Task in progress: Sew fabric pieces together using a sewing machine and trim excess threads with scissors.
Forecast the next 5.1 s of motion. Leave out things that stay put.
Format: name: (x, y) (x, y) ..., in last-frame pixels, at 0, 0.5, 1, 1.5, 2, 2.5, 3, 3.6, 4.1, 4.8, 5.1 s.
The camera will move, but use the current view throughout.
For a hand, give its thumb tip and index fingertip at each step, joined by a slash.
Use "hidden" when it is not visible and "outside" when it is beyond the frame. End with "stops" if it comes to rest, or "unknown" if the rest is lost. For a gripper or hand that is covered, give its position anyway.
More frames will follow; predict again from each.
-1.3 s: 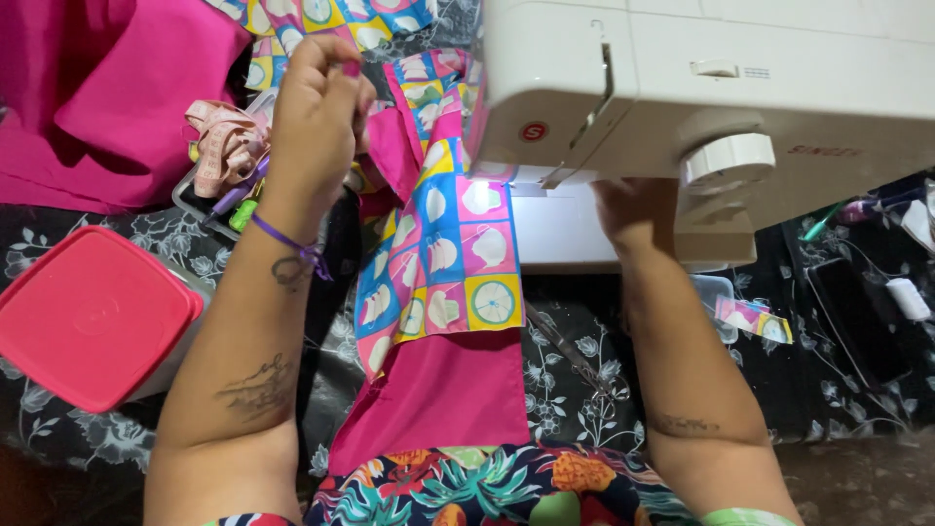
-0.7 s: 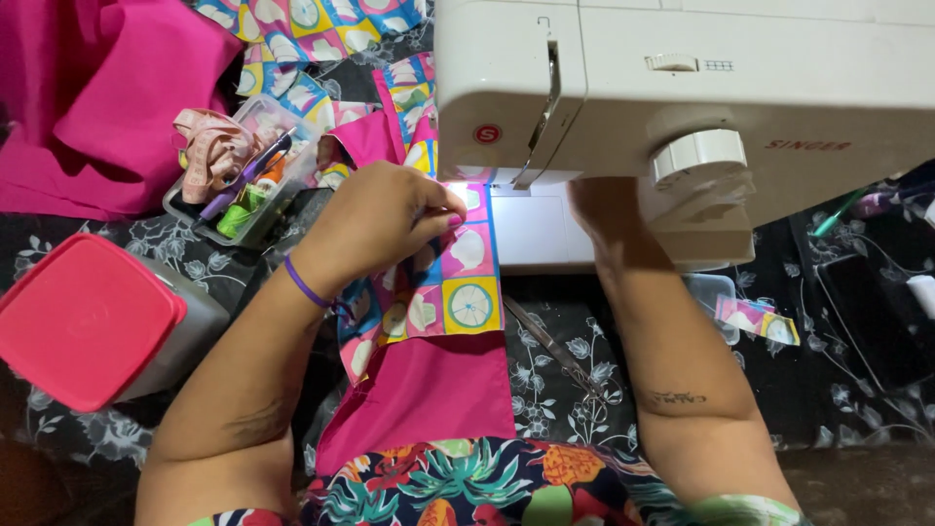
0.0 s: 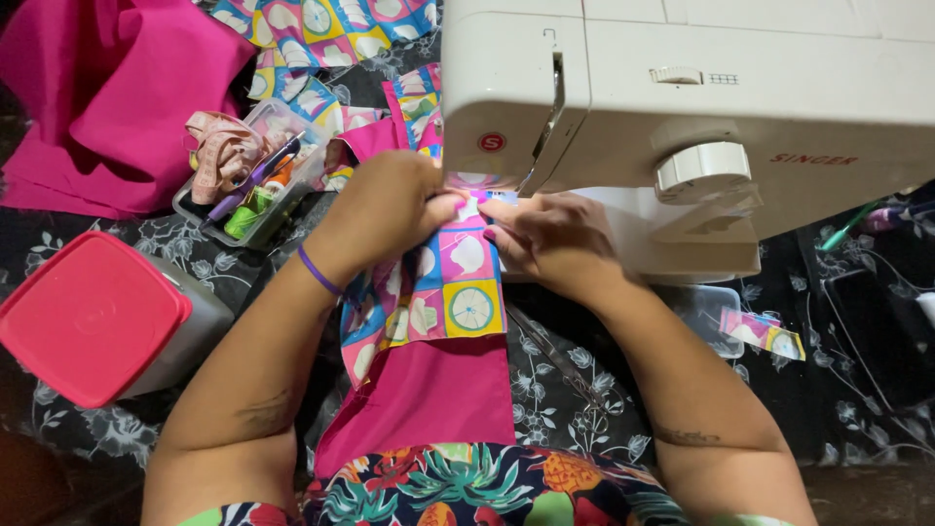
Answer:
patterned and pink layered fabric: (435, 273) (430, 275) (425, 277) (425, 291) (426, 290) (424, 291) (433, 289) stops
left hand: (454, 201)/(442, 204) (448, 95)/(431, 96) (460, 198)/(456, 148) (466, 219)/(452, 167) (466, 222)/(457, 166) (470, 225)/(456, 174) (471, 219)/(454, 185) (473, 223)/(489, 192) (480, 232)/(490, 191) stops
right hand: (488, 232)/(493, 222) (486, 238)/(480, 208) (477, 232)/(490, 225) (499, 220)/(501, 220) (554, 182)/(565, 196) (552, 178)/(552, 198) (499, 288)/(495, 297) (470, 321)/(461, 330) (485, 313)/(482, 316) (485, 323)/(481, 322) (482, 331)/(482, 321)

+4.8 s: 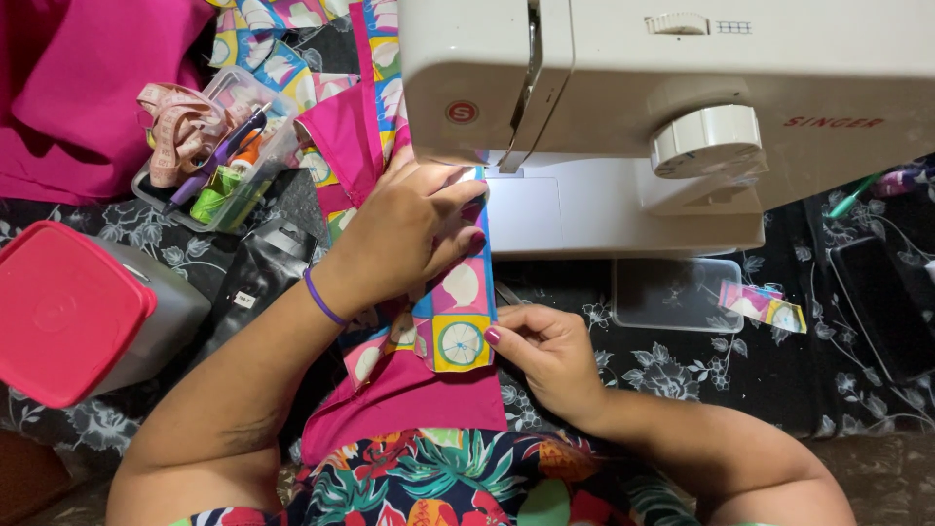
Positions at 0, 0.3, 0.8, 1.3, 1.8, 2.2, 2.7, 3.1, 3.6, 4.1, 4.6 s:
patterned and pink layered fabric: (431, 298) (432, 297) (431, 294) (428, 299) (428, 298) (429, 294) (431, 284) (431, 276) (430, 268) (431, 281) (433, 280)
left hand: (478, 233)/(485, 185) (478, 233)/(484, 185) (475, 231)/(475, 183) (479, 231)/(459, 180) (480, 232)/(461, 173) (482, 227)/(461, 171) (484, 216)/(453, 178) (483, 209)/(468, 155) (484, 197)/(477, 154) (488, 231)/(454, 201) (489, 234)/(459, 189)
right hand: (483, 330)/(478, 329) (479, 338)/(480, 326) (484, 345)/(501, 324) (485, 346)/(476, 343) (487, 344)/(476, 341) (488, 339)/(478, 335) (495, 327)/(482, 323) (498, 318)/(485, 314) (499, 309)/(486, 304) (499, 303)/(486, 299) (502, 297)/(489, 292)

